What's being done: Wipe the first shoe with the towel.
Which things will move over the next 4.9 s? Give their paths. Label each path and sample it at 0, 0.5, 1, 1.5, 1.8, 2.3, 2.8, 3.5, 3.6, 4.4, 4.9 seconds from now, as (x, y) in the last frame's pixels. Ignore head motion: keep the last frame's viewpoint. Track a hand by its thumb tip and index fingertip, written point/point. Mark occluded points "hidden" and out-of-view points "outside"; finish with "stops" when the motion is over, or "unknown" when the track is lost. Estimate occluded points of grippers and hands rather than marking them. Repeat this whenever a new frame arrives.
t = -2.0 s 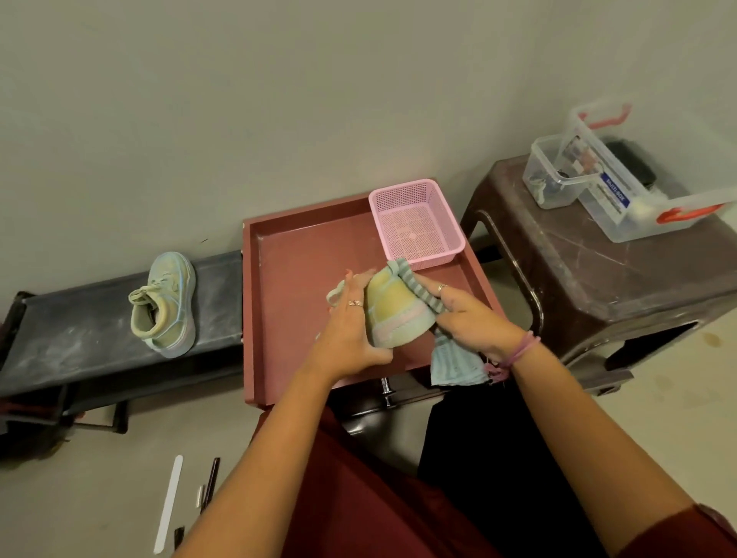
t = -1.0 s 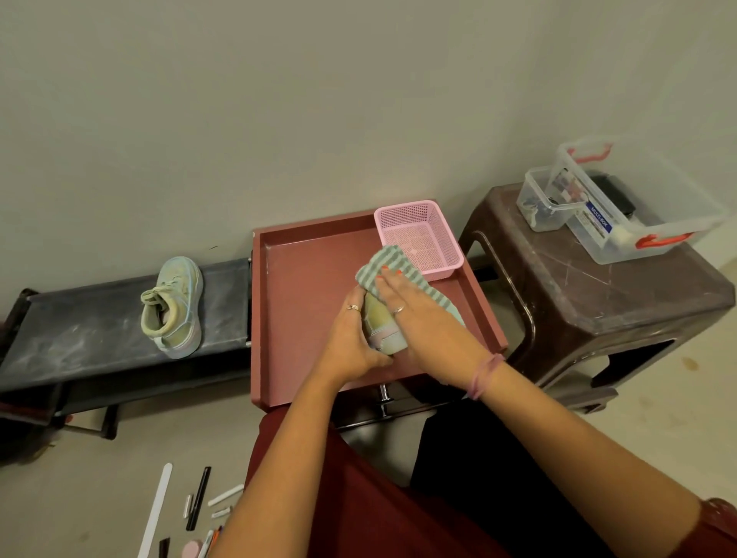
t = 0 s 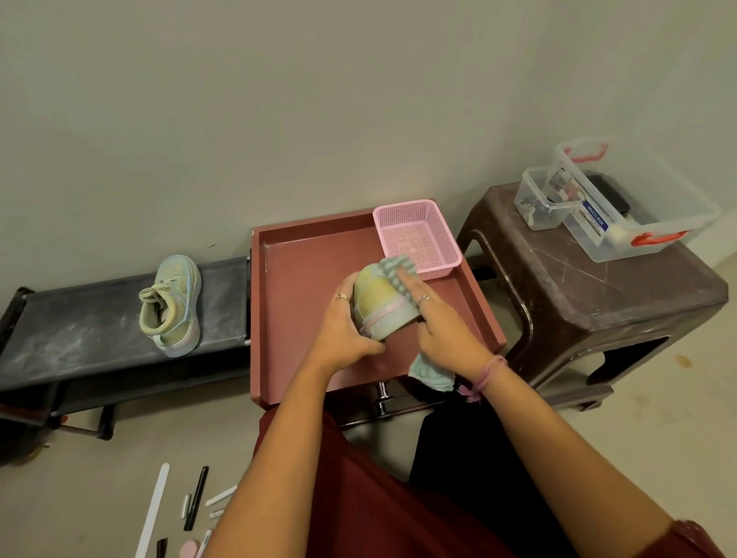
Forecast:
pastel yellow-green sneaker: (382, 301) (366, 290) (361, 304) (317, 317) (304, 330) (309, 344) (321, 336) (340, 339) (346, 339) (359, 336) (362, 335)
green striped towel: (419, 324) (404, 315) (405, 360) (360, 321) (357, 345) (371, 325) (385, 308) (380, 329) (385, 332) (388, 292) (396, 306)
left hand: (384, 351)/(373, 279) (386, 331)/(369, 277) (362, 352)/(349, 286) (340, 363)/(303, 281) (308, 379)/(291, 297) (304, 394)/(286, 319) (321, 387)/(294, 322) (343, 395)/(310, 344) (362, 399)/(321, 349) (362, 383)/(336, 350) (362, 384)/(337, 351)
right hand: (426, 326)/(396, 271) (383, 357)/(364, 320) (402, 343)/(384, 294) (371, 343)/(337, 293) (355, 351)/(329, 303) (356, 350)/(339, 309) (376, 319)/(361, 295) (387, 353)/(353, 317) (392, 358)/(358, 323) (390, 304)/(384, 296) (407, 324)/(393, 313)

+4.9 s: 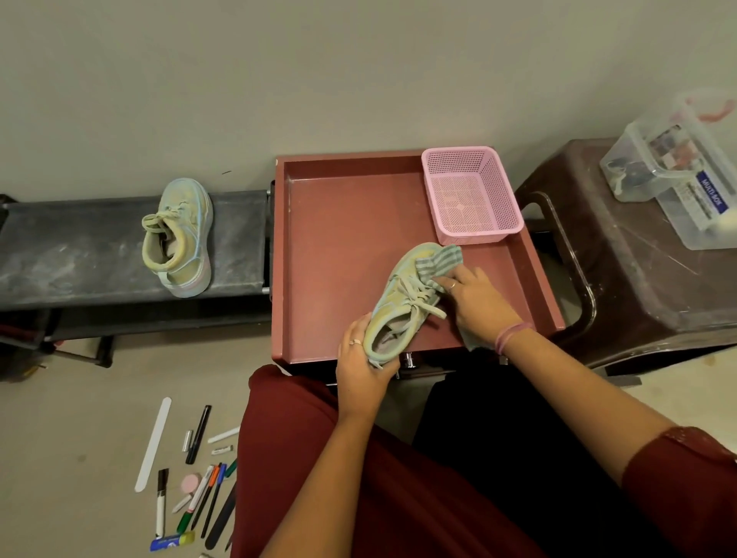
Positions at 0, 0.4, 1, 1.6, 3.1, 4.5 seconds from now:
pastel yellow-green sneaker: (404, 301) (399, 301) (412, 308) (406, 322) (405, 304) (370, 277)
green striped towel: (443, 272) (436, 332) (438, 232) (419, 260) (435, 244) (439, 339)
left hand: (399, 356)/(373, 316) (397, 351)/(371, 314) (390, 362)/(379, 314) (386, 370)/(371, 318) (397, 358)/(368, 318) (379, 316)/(353, 318)
right hand: (456, 294)/(437, 279) (442, 321)/(428, 306) (441, 257)/(423, 239) (442, 290)/(400, 272) (448, 274)/(420, 240) (445, 337)/(420, 301)

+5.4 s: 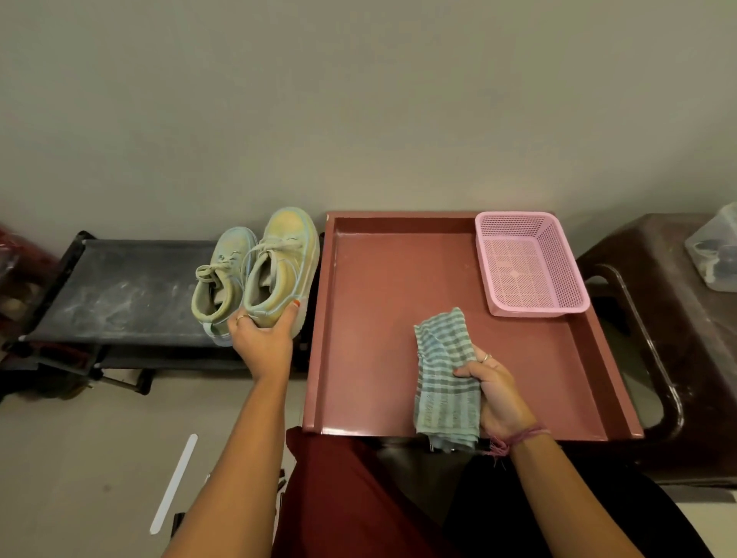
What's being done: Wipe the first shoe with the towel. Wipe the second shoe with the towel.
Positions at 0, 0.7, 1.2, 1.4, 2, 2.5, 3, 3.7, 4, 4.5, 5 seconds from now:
pastel yellow-green sneaker: (282, 267) (282, 281) (282, 289) stops
pastel yellow-green sneaker: (223, 282) (223, 282) (223, 282) (226, 282) (201, 266) (290, 256) (409, 344) (455, 412) (454, 402) (426, 378) (432, 367)
green striped towel: (446, 379) (445, 378) (439, 376) (439, 377) (447, 379) (471, 388) (503, 401) (505, 421) (506, 415) (478, 356) (467, 400)
left hand: (295, 301)/(259, 295) (296, 314)/(258, 307) (240, 320)/(205, 306) (230, 317)/(215, 307) (202, 297)/(184, 297) (277, 293)/(263, 288) (405, 374)/(391, 366) (477, 391)/(462, 402) (472, 360)/(474, 369) (436, 339)/(453, 330) (457, 447)/(422, 295)
right hand: (454, 373)/(441, 344) (452, 374)/(441, 348) (446, 371)/(436, 346) (446, 373)/(435, 346) (454, 373)/(443, 347) (479, 383)/(467, 354) (512, 400)/(501, 366) (506, 420)/(481, 364) (502, 422)/(481, 354) (487, 431)/(462, 348) (469, 419)/(455, 332)

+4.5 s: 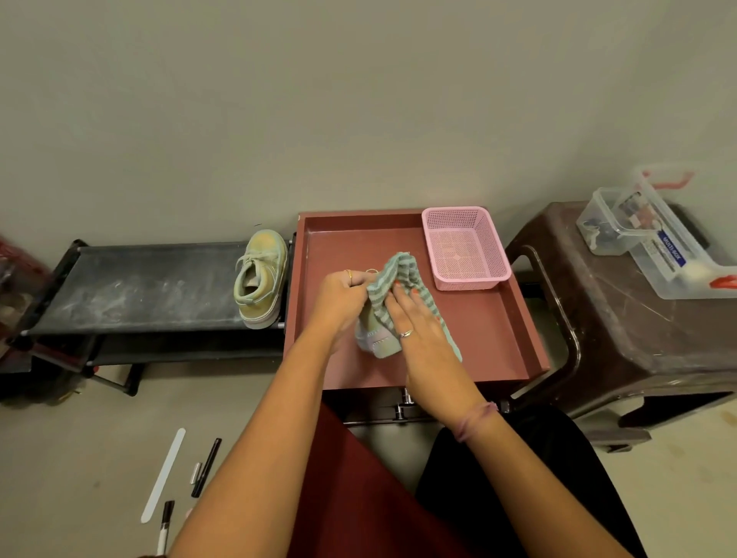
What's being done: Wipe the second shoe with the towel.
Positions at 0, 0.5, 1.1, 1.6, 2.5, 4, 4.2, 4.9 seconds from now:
pastel yellow-green sneaker: (375, 326) (379, 314) (374, 313) (390, 284) (405, 279) (373, 281) (373, 281) (359, 297)
green striped towel: (405, 295) (404, 335) (392, 285) (427, 318) (430, 306) (396, 280) (399, 273) (368, 269)
left hand: (376, 286)/(389, 280) (393, 361)/(364, 255) (405, 334)/(368, 258) (407, 338)/(379, 248) (433, 320)/(404, 250) (400, 319)/(367, 259) (396, 319)/(367, 262) (387, 315)/(353, 259)
right hand: (417, 351)/(392, 287) (406, 349)/(394, 285) (419, 343)/(389, 282) (423, 325)/(412, 268) (434, 327)/(429, 265) (403, 321)/(395, 262) (416, 327)/(402, 267) (397, 318)/(372, 264)

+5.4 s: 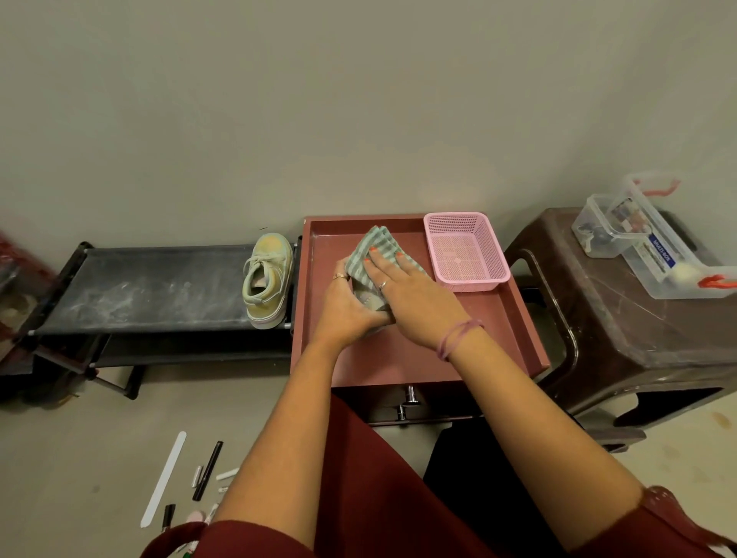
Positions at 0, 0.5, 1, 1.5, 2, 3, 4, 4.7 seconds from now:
pastel yellow-green sneaker: (368, 296) (368, 300) (367, 306) hidden hidden (369, 287) (377, 337) (375, 340)
green striped towel: (378, 258) (380, 280) (376, 273) (371, 272) (376, 282) (399, 319) (394, 320) (409, 304)
left hand: (391, 318)/(365, 266) (391, 325)/(362, 272) (393, 329)/(357, 271) (382, 323)/(353, 260) (378, 313)/(351, 254) (390, 321)/(366, 269) (402, 369)/(356, 318) (391, 374)/(355, 323)
right hand: (385, 296)/(365, 249) (415, 321)/(375, 277) (400, 313)/(367, 263) (398, 323)/(366, 268) (386, 319)/(360, 278) (394, 327)/(388, 274) (413, 371)/(386, 315) (423, 338)/(397, 295)

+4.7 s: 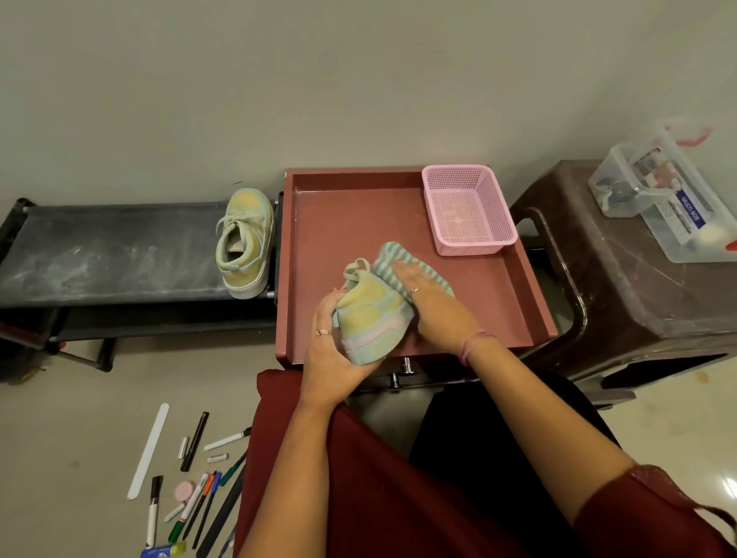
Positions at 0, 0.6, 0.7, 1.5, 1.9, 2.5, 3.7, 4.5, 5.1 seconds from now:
pastel yellow-green sneaker: (372, 313) (355, 309) (358, 305) (356, 300) (356, 302) (355, 306) (359, 304) (380, 281) (367, 297)
green striped towel: (409, 272) (378, 285) (410, 270) (448, 321) (401, 259) (382, 285) (382, 273) (363, 307) (428, 265)
left hand: (391, 351)/(349, 294) (378, 344)/(332, 292) (381, 342)/(331, 290) (373, 339)/(321, 293) (376, 339)/(324, 289) (374, 346)/(330, 293) (376, 348)/(334, 293) (364, 338)/(357, 302) (374, 347)/(336, 291)
right hand: (424, 309)/(396, 261) (405, 330)/(376, 283) (425, 316)/(400, 267) (459, 307)/(433, 285) (412, 280)/(402, 263) (407, 319)/(367, 288) (391, 296)/(364, 261) (361, 330)/(336, 314) (439, 290)/(418, 244)

